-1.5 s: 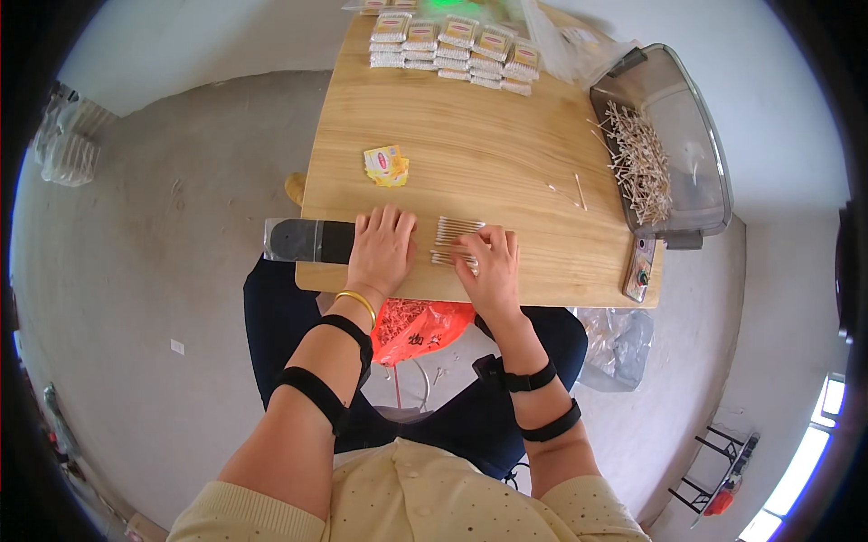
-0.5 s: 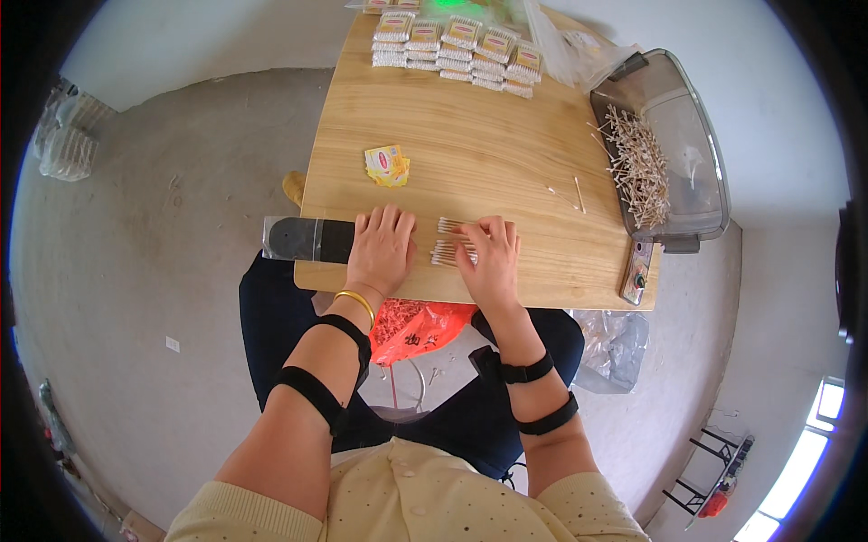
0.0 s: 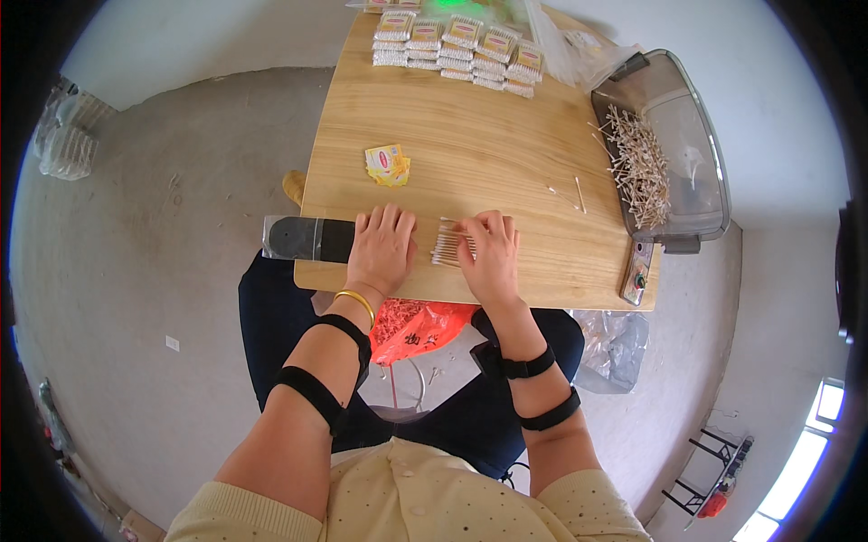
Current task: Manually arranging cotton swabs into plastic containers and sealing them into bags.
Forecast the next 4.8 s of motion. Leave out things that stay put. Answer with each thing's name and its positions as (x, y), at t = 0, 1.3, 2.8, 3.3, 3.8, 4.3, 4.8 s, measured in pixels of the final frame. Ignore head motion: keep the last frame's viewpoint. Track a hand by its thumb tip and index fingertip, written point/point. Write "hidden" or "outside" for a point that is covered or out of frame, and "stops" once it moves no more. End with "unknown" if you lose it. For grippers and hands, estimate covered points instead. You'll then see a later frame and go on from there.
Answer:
row of cotton swabs: (454, 243) (469, 255) hidden hidden (463, 255) (451, 256) (438, 257)
yellow and white label card: (384, 160) (384, 160) (381, 157) (363, 137) (430, 236) (440, 237) (427, 248)
left hand: (407, 240)/(408, 230) (464, 276)/(454, 217) (387, 160)/(370, 151) (360, 130)/(358, 133) (418, 227)/(409, 229) (427, 233)/(409, 239) (303, 230)/(282, 233)
right hand: (463, 240)/(461, 228) (437, 269)/(470, 222) unknown

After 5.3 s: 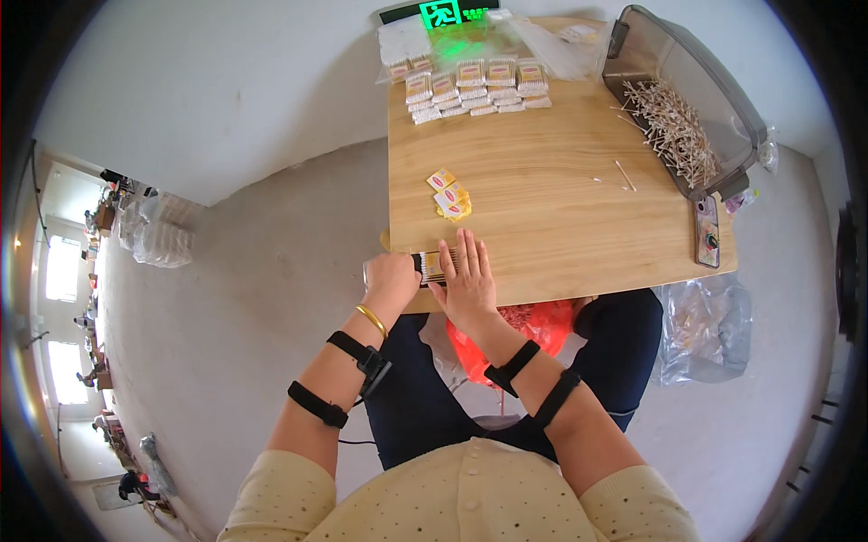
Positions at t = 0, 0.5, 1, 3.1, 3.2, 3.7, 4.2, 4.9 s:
row of cotton swabs: (435, 267) (423, 270) (406, 271) (392, 272) stops
yellow and white label card: (435, 264) (421, 267) (407, 270) (392, 271) stops
handful of loose cotton swabs: hidden hidden hidden (673, 150) (675, 153) (607, 153) (597, 155) (597, 155)
single cotton swab: (625, 175) (625, 175) (625, 175) (625, 175) (625, 175) (625, 175) (664, 251) (548, 237)
left hand: (414, 272)/(402, 273) (409, 269)/(401, 274) (389, 271)/(375, 267) (541, 265)/(543, 228) (542, 265)/(544, 229) (545, 259)/(545, 227) (549, 259)/(549, 227) (540, 278)/(543, 240)
right hand: (430, 283)/(443, 240) (419, 287)/(427, 246) (413, 295)/(433, 243) (660, 134)/(689, 127) (664, 138)/(684, 126) (583, 176)/(577, 155) (653, 257)/(658, 247) (557, 225)/(557, 218)

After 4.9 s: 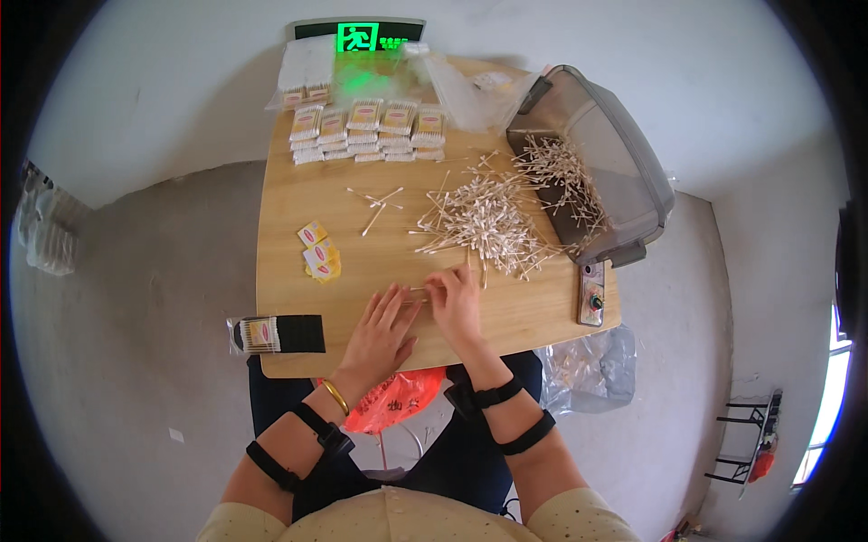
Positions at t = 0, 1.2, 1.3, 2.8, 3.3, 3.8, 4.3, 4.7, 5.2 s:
row of cotton swabs: (419, 294) (421, 301) (422, 301) (425, 298) (414, 298) (403, 298) stops
left hand: (413, 341)/(417, 303) (418, 330)/(411, 291) (417, 331)/(411, 292) (418, 328)/(408, 280) (416, 323)/(404, 273) (397, 333)/(394, 285) (396, 338)/(398, 310) (401, 337)/(397, 296) (407, 324)/(399, 284)
right hand: (433, 286)/(434, 279) (455, 262)/(448, 252) (452, 261)/(445, 251) (441, 285)/(435, 279) (409, 285)/(404, 266) (454, 297)/(446, 284) (439, 302)/(434, 293) (437, 301)/(434, 294) (441, 295)/(439, 287)

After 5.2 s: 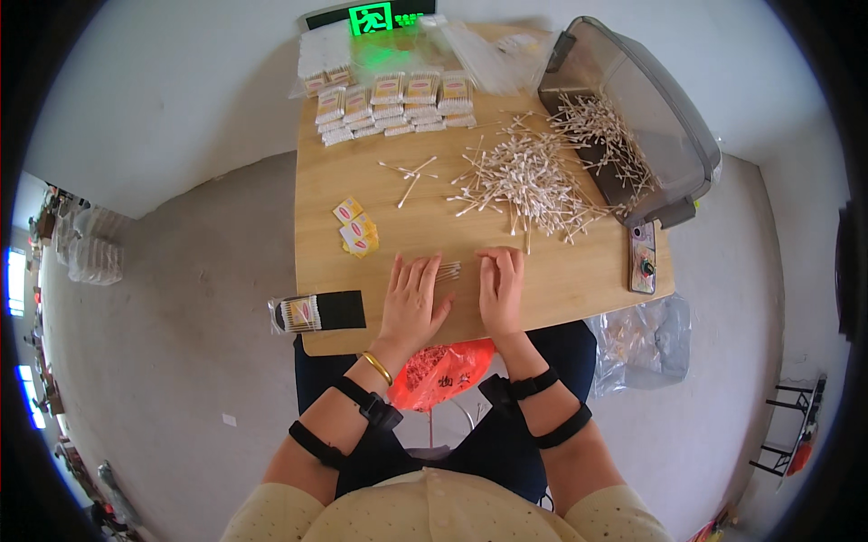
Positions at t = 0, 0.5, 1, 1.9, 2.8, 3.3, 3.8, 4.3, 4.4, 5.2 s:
left hand: (448, 296)/(437, 254) (444, 288)/(433, 261) (445, 290)/(435, 262) (452, 288)/(436, 247) (450, 291)/(442, 251) (450, 290)/(442, 250) (449, 291)/(439, 256) (455, 289)/(442, 247) (454, 290)/(439, 247) (418, 274)/(418, 248)
right hand: (482, 263)/(479, 255) (414, 184)/(405, 167) (416, 189)/(418, 185) (422, 177)/(425, 170) (475, 217)/(476, 212) (459, 188)/(464, 184) (448, 229)/(452, 225) (466, 209)/(469, 205) (467, 204)/(471, 201) (477, 250)/(475, 242)

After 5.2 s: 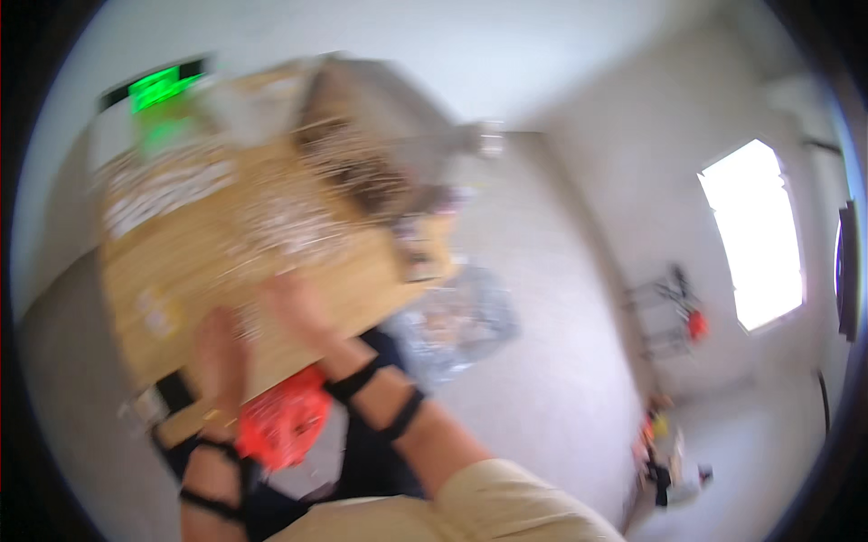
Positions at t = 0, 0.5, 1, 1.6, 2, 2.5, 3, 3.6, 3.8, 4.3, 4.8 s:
row of cotton swabs: (247, 321) (247, 309) (253, 322) (238, 331) (232, 333) hidden hidden hidden hidden hidden hidden
left hand: (231, 335)/(223, 311) (240, 326)/(233, 292) (241, 331)/(216, 302) (254, 350)/(211, 315) (251, 351)/(217, 317) (258, 341)/(233, 307) (257, 343)/(235, 310) (270, 338)/(249, 307) (230, 359)/(209, 338) (225, 321)/(205, 295) (228, 322)/(209, 302)
right hand: (272, 295)/(269, 289) (320, 342)/(316, 334) (305, 350)/(307, 323) (248, 353)/(254, 304) (240, 354)/(242, 309) (255, 338)/(258, 296) (249, 348)/(250, 303) (256, 335)/(260, 293) (226, 358)/(224, 319) (329, 326)/(340, 279) (363, 331)/(375, 288)

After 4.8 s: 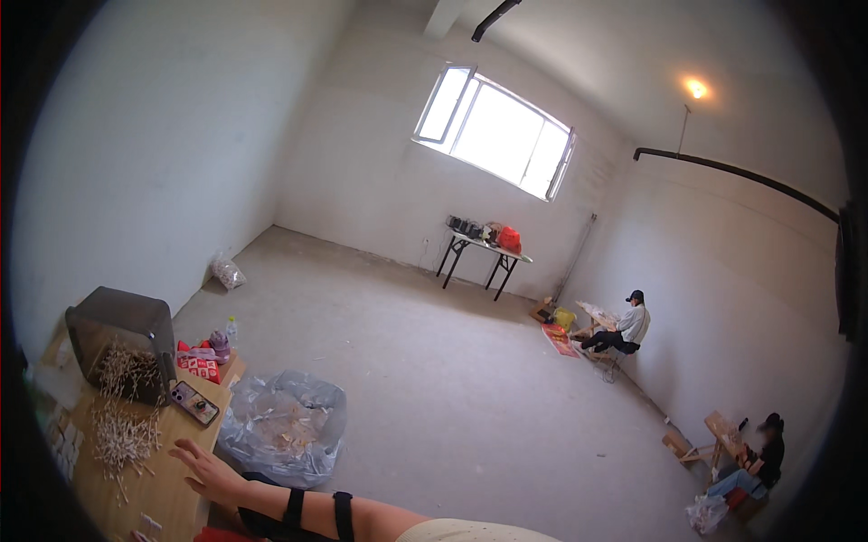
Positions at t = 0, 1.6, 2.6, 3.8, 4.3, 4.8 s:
left hand: (152, 536)/(132, 530) (162, 539)/(136, 527) outside/(139, 535) stops
right hand: (192, 479)/(170, 447) (196, 518)/(176, 497) outside/(161, 538) outside/(159, 535) (176, 541)/(157, 533) (171, 538)/(153, 529)

